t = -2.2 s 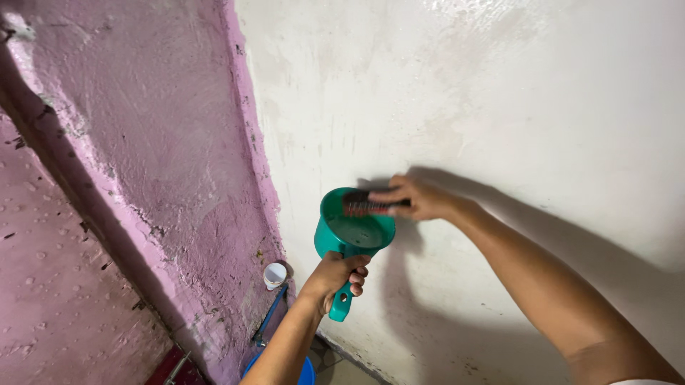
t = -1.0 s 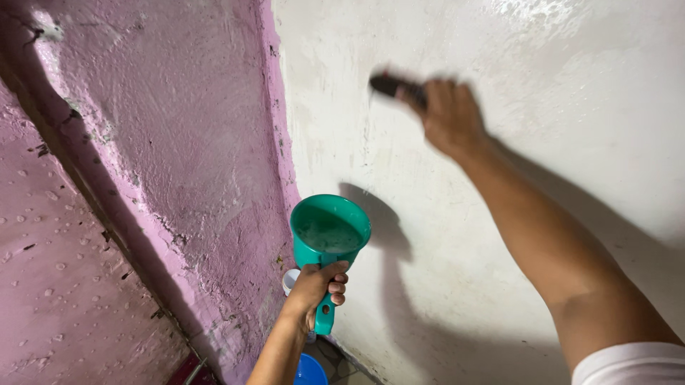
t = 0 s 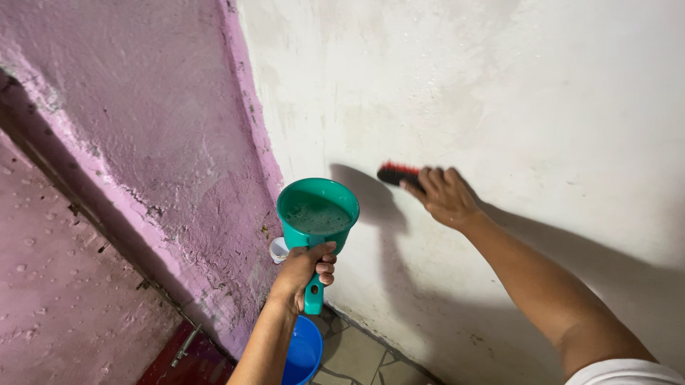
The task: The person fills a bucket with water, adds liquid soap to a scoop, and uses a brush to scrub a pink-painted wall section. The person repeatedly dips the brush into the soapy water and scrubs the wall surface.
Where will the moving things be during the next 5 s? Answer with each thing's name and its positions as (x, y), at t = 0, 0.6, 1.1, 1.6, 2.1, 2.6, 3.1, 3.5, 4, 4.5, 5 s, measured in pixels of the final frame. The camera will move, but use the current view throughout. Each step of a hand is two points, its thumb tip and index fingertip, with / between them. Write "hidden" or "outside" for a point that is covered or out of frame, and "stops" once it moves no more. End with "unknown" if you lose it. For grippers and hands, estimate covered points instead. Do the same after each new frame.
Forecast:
green plastic water scoop: (317, 221) (355, 213) (383, 210) (387, 210) (381, 209) (401, 213) (417, 218) (429, 222) (407, 210) (390, 210) (392, 215)
black scrub brush with red bristles: (409, 178) (448, 148) (558, 29) (536, 46) (516, 61) (544, 113) (501, 160) (434, 218) (524, 80) outside outside
left hand: (332, 245)/(327, 252) (368, 239)/(360, 246) (394, 235)/(384, 242) (398, 238)/(388, 244) (393, 237)/(383, 245) (411, 240)/(399, 245) (427, 248)/(415, 256) (441, 252)/(431, 262) (414, 238)/(401, 244) (400, 236)/(388, 245) (400, 244)/(387, 250)
right hand: (427, 182)/(403, 171) (471, 157)/(444, 141) (552, 66)/(536, 42) unknown

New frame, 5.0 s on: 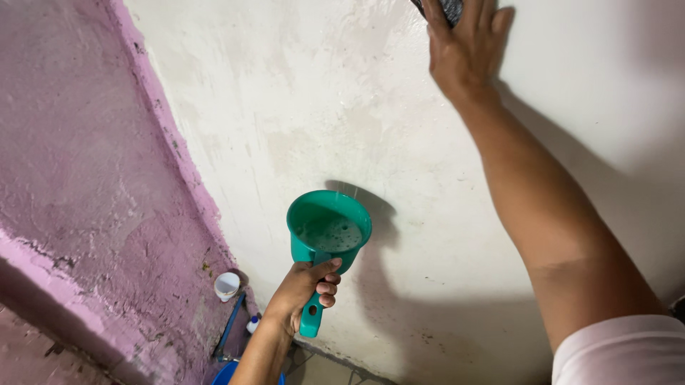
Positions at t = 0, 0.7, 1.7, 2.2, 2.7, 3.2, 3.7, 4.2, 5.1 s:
green plastic water scoop: (327, 235) (294, 253) (312, 262) (318, 262) (316, 260) (298, 262) (279, 262) (249, 253) (217, 273)
black scrub brush with red bristles: (446, 7) (374, 110) (417, 172) (405, 206) (370, 193) (330, 133) (302, 247) (288, 142) (272, 195)
left hand: (338, 263)/(327, 271) (309, 287)/(298, 289) (327, 296)/(319, 294) (334, 296)/(324, 294) (335, 295)/(325, 295) (318, 297)/(308, 295) (305, 294)/(296, 298) (272, 286)/(261, 286) (238, 304)/(227, 302)
right hand: (428, 39)/(413, 9) (386, 135)/(368, 118) (437, 190)/(419, 178) (426, 214)/(406, 204) (389, 197)/(365, 189) (352, 150)/(328, 134) (319, 254)/(305, 244) (297, 158)/(292, 142) (287, 202)/(270, 189)

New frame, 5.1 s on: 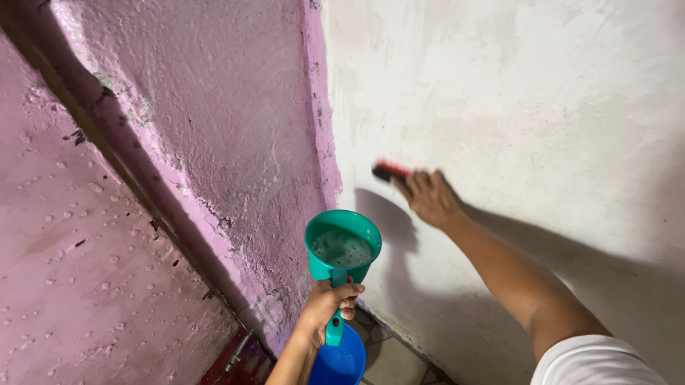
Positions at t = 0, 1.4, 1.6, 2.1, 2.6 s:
green plastic water scoop: (341, 251) (318, 251) (315, 251) (311, 254) (320, 258)
black scrub brush with red bristles: (398, 176) (357, 179) (342, 140) (351, 180) (378, 223)
left hand: (360, 289)/(348, 283) (339, 284)/(327, 278) (338, 283)/(327, 280) (334, 284)/(323, 282) (341, 290)/(329, 285)
right hand: (414, 187)/(397, 169) (363, 188)/(355, 177) (355, 157)/(345, 145) (360, 191)/(351, 180) (385, 227)/(380, 219)

